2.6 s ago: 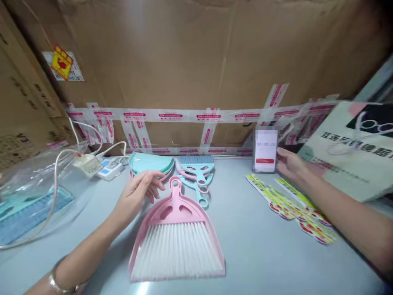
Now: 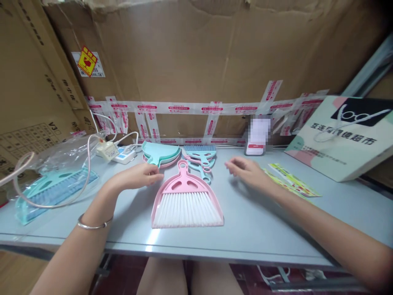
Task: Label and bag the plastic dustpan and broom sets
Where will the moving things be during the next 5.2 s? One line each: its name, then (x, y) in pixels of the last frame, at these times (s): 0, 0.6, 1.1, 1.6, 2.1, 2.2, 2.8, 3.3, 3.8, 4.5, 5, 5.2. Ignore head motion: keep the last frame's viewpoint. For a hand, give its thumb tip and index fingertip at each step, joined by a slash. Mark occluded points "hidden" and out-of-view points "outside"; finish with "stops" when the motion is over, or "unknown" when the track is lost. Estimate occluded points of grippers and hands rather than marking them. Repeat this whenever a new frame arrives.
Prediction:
teal dustpan: (161, 151) (161, 151) (162, 151) (162, 151) (191, 164) (193, 174) (195, 170) (197, 155) (180, 179) (184, 180) (178, 177) (185, 176)
teal brush with blue bristles: (200, 152) (200, 152) (205, 153) (204, 154) hidden hidden hidden hidden (210, 157) (224, 132) (195, 177) (186, 175)
left hand: (166, 176)/(158, 183) (176, 188)/(168, 190) (159, 164)/(152, 160) (153, 157)/(149, 161) (145, 152)/(145, 147) (146, 154)/(148, 149) (179, 166)/(170, 141) (174, 136)/(174, 97) (169, 159)/(174, 148) (169, 160)/(175, 153) (173, 157)/(179, 156) (170, 155)/(178, 156)
right hand: (227, 163)/(231, 168) (214, 167)/(208, 158) (215, 167)/(207, 164) (221, 163)/(214, 159) (233, 143)/(222, 148) (223, 151)/(215, 155) (217, 181)/(227, 175) (261, 170)/(241, 173) (219, 169)/(218, 170) (234, 136)/(231, 135) (189, 155)/(187, 142) (185, 152)/(184, 131)

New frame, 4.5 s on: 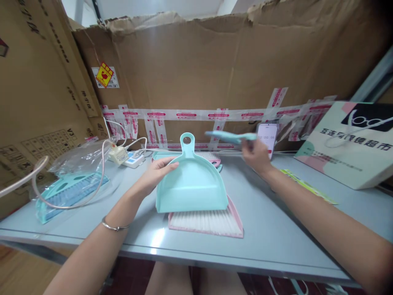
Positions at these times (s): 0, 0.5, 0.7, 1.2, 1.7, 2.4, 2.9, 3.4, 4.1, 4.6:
teal dustpan: (191, 184) (186, 182) (192, 182) (196, 187) (196, 188) (197, 176) (204, 174) (198, 160) (157, 149) (189, 153)
teal brush with blue bristles: (230, 137) (202, 183) (193, 180) (196, 184) (196, 185) (197, 173) (204, 170) (198, 157) (157, 147) (189, 151)
left hand: (179, 163)/(184, 157) (182, 160)/(188, 160) (180, 159)/(187, 160) (189, 169)/(192, 163) (190, 165)/(188, 170) (195, 151)/(188, 160) (191, 155)/(194, 156) (184, 146)/(188, 147) (147, 144)/(149, 145) (189, 166)/(180, 158)
right hand: (241, 141)/(238, 139) (199, 159)/(195, 146) (195, 156)/(193, 136) (197, 158)/(198, 145) (200, 168)/(195, 170) (200, 157)/(204, 165) (211, 156)/(210, 160) (221, 150)/(215, 151) (223, 153)/(222, 157) (210, 162)/(215, 155)

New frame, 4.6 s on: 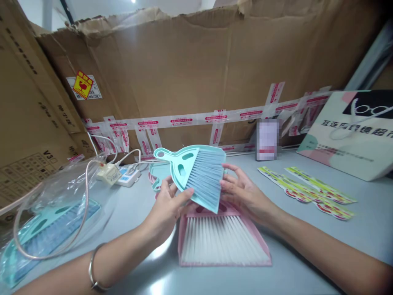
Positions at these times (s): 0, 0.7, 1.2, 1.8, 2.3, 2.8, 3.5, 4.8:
pink dustpan and brush set: (221, 234) (221, 234) (221, 234) (218, 228) (214, 211) (207, 190) (207, 183) (235, 173)
teal dustpan: (196, 173) (191, 168) (171, 169) (169, 179) stops
teal brush with blue bristles: (196, 171) (190, 165) (171, 166) (169, 177) stops
yellow-green paper label: (282, 183) (282, 183) (285, 183) (290, 156) (287, 175) (214, 193) (214, 184) (242, 175)
left hand: (197, 188)/(183, 176) (159, 171)/(158, 166) (159, 174)/(153, 170) (207, 211)/(194, 209) (194, 195)/(186, 195) (186, 177)/(187, 173) (199, 193)/(185, 169) unknown
right hand: (222, 179)/(223, 166) (234, 166)/(235, 159) (265, 176)/(271, 170) (284, 147)/(281, 148) (273, 162)/(271, 164) (219, 182)/(226, 178) (247, 178)/(255, 168) (243, 170)/(240, 160)

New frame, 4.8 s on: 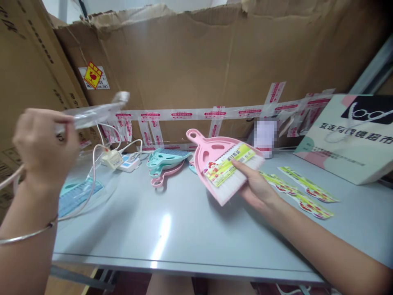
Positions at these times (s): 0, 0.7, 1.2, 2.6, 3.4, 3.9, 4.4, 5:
pink dustpan and brush set: (224, 164) (249, 159) (246, 164) (244, 185) (223, 203) (214, 201) (212, 199) (209, 203)
yellow-green paper label: (228, 165) (254, 158) (252, 163) (249, 183) (228, 209) (219, 208) (213, 208) (208, 211)
clear plastic bag: hidden (190, 182) (190, 182) (177, 155) (198, 172) (209, 194) (210, 201) (210, 211)
right hand: (231, 160)/(230, 152) (253, 157)/(252, 147) (251, 158)/(248, 149) (247, 177)/(242, 168) (232, 209)/(233, 197) (219, 206)/(219, 195) (221, 204)/(223, 194) (243, 245)/(232, 239)

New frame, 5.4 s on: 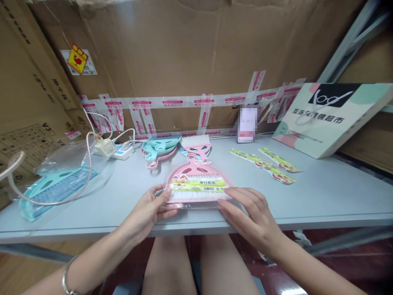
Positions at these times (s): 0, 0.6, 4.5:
pink dustpan and brush set: (196, 182) (195, 188) (274, 151)
teal dustpan: (162, 146) (162, 146) (177, 128)
teal brush with blue bristles: (162, 144) (162, 144) (177, 125)
yellow-green paper label: (196, 185) (195, 190) (280, 154)
clear plastic bag: (196, 184) (196, 190) (276, 153)
left hand: (172, 189)/(169, 186) (174, 217)/(179, 219) (161, 140)/(166, 138)
right hand: (230, 209)/(219, 206) (234, 212)/(220, 213) (324, 132)/(340, 113)

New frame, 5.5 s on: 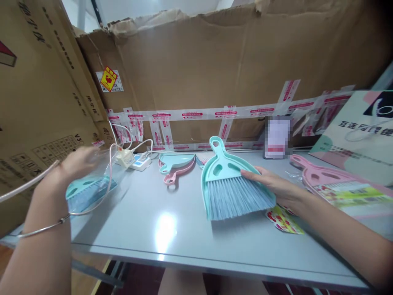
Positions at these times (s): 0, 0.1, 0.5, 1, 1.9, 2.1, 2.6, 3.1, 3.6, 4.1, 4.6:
teal dustpan: (233, 184) (235, 185) (232, 197) (218, 200) (219, 200) (219, 200) (219, 200) (219, 200) (219, 200) (220, 197) (228, 192)
teal brush with blue bristles: (232, 182) (233, 182) (231, 194) (215, 196) (216, 197) (216, 197) (216, 197) (216, 197) (216, 197) (217, 189) (225, 184)
clear plastic bag: (95, 166) (94, 163) (87, 149) (166, 154) (177, 165) stops
yellow-green paper label: hidden hidden hidden hidden (252, 182) (253, 183) (280, 167) (230, 206) (220, 202) (221, 203) (230, 199)
right hand: (236, 171)/(237, 174) (238, 173)/(238, 176) (233, 183)/(233, 178) (229, 188)/(229, 178) (240, 182)/(233, 170) (240, 183)/(233, 171) (264, 157)/(274, 150) (239, 184)/(244, 176) (236, 203)/(237, 192) (238, 194)/(242, 186) (249, 187)/(258, 176)

